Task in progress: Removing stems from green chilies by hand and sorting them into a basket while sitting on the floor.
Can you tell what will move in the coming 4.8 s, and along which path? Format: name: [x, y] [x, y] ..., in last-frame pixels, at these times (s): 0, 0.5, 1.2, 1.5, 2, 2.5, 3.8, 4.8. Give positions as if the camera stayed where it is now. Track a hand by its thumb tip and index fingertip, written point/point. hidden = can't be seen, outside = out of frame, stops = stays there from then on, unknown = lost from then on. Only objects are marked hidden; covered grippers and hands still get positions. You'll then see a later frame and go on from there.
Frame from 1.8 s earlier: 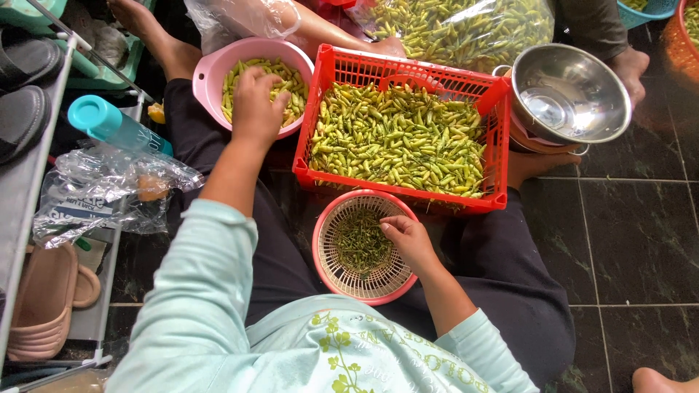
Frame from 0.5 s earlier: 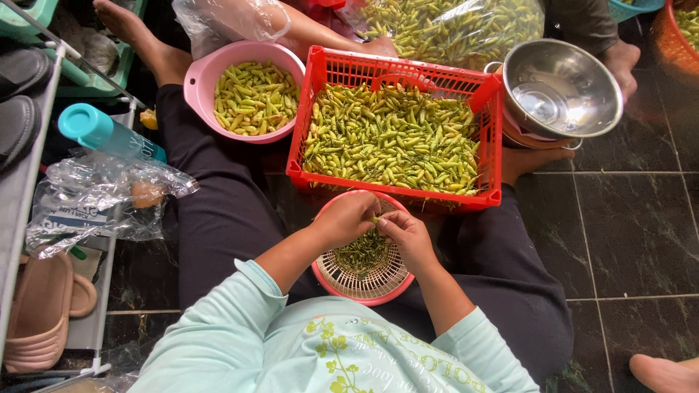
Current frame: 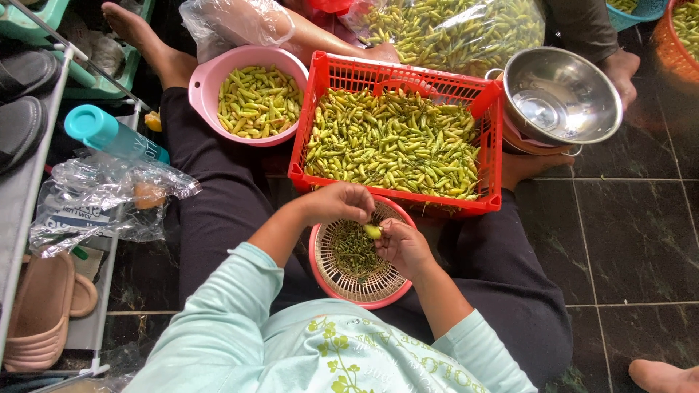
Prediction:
green chili: hidden hidden hidden hidden hidden [386, 182] [369, 222] hidden
left hand: [366, 217]/[373, 212] [378, 235]/[383, 221] [353, 132]/[351, 118] [378, 163]/[373, 157] [336, 182]/[341, 175] [389, 189]/[385, 177] [371, 215]/[373, 212] [352, 169]/[350, 170]
right hand: [385, 226]/[383, 227] [391, 220]/[389, 222] [385, 227]/[379, 222] [383, 229]/[378, 226] [384, 227]/[378, 223] [388, 211]/[391, 205] [392, 217]/[389, 217] [374, 233]/[371, 231]

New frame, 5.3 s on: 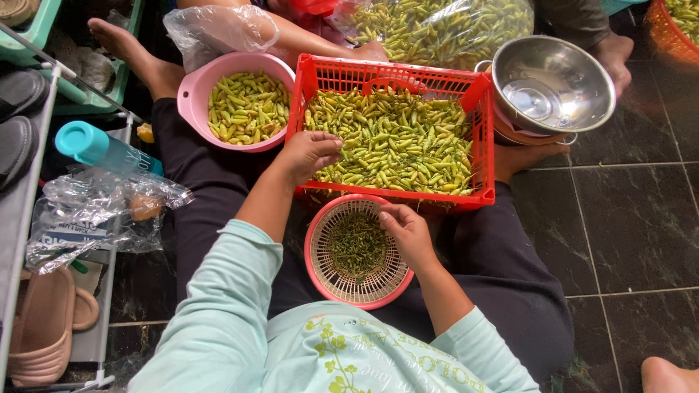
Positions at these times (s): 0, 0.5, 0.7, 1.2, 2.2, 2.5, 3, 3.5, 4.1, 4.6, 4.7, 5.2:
small bunch of green chilies: hidden [371, 213] [370, 215] [366, 220] [358, 232] [359, 228] [352, 234] [348, 230] [356, 229] [351, 227] [354, 227] [360, 226]
left hand: [343, 144]/[341, 142] [361, 210]/[361, 208] [361, 213]/[362, 209] [364, 231]/[371, 210] [376, 246]/[367, 228] [368, 236]/[369, 219] [364, 221]/[367, 219] [353, 211]/[360, 209] [366, 225]/[365, 221] [347, 212]/[356, 209] [350, 212]/[365, 206] [353, 216]/[369, 208]
right hand: [383, 215]/[381, 208] [380, 221]/[379, 210] [370, 231]/[376, 210] [371, 227]/[371, 220] [371, 232]/[372, 232] [381, 226]/[380, 225] [366, 235]/[365, 233] [362, 234]/[361, 231] [374, 235]/[375, 234] [360, 239]/[367, 235] [353, 242]/[362, 239] [358, 243]/[362, 247]

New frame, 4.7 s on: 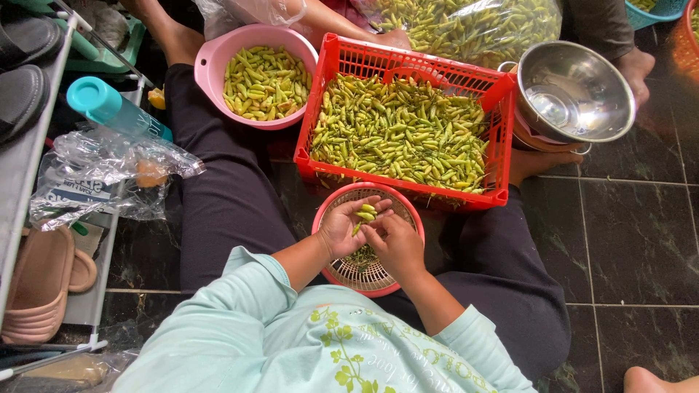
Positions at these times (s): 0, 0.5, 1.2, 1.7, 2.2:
small bunch of green chilies: [364, 216] [369, 216] [372, 235] [367, 235] [363, 215]
left hand: [361, 201]/[376, 196] [364, 206]/[380, 198] [382, 217]/[386, 218] [383, 216]/[381, 220] [355, 203]/[363, 204]
right hand: [362, 230]/[371, 229] [365, 233]/[369, 237] [389, 216]/[391, 216] [384, 212]/[388, 217] [378, 225]/[381, 217]

